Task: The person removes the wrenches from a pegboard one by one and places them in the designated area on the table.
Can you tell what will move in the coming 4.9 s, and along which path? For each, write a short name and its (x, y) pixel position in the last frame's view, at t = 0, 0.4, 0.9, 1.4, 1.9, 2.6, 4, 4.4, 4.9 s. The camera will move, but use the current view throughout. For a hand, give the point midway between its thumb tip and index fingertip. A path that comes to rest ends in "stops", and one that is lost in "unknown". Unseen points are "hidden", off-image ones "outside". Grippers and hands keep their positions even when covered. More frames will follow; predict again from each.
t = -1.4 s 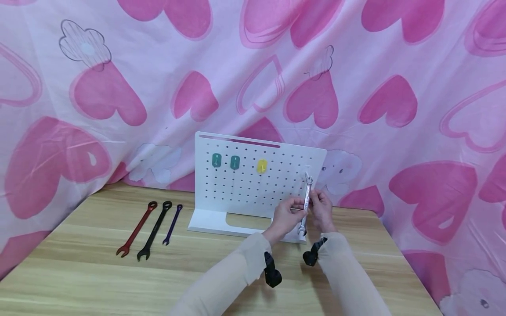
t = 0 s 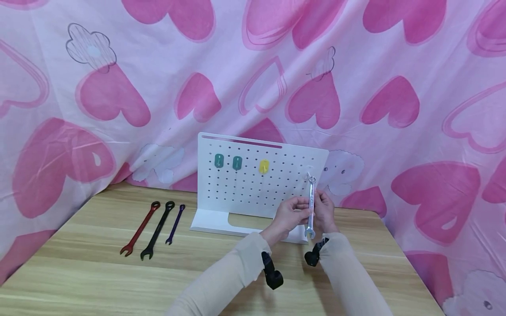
silver combination wrench: (311, 206) (312, 205) (308, 206) (300, 209) (294, 210) (286, 212) (251, 214) (239, 212) (221, 212)
left hand: (314, 207) (315, 206) (311, 208) (303, 209) (297, 210) (288, 213) (251, 217) (239, 215) (221, 215)

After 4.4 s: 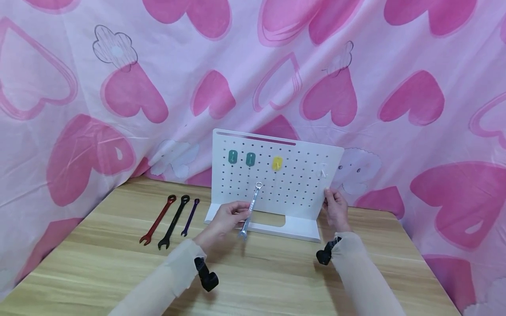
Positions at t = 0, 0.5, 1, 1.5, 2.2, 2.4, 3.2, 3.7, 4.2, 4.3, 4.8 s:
silver combination wrench: (251, 208) (234, 208) (220, 208) (201, 207) (179, 211) (173, 212) (149, 211) (145, 214) stops
left hand: (251, 211) (234, 210) (218, 209) (200, 210) (178, 210) (172, 211) (149, 211) (143, 212) stops

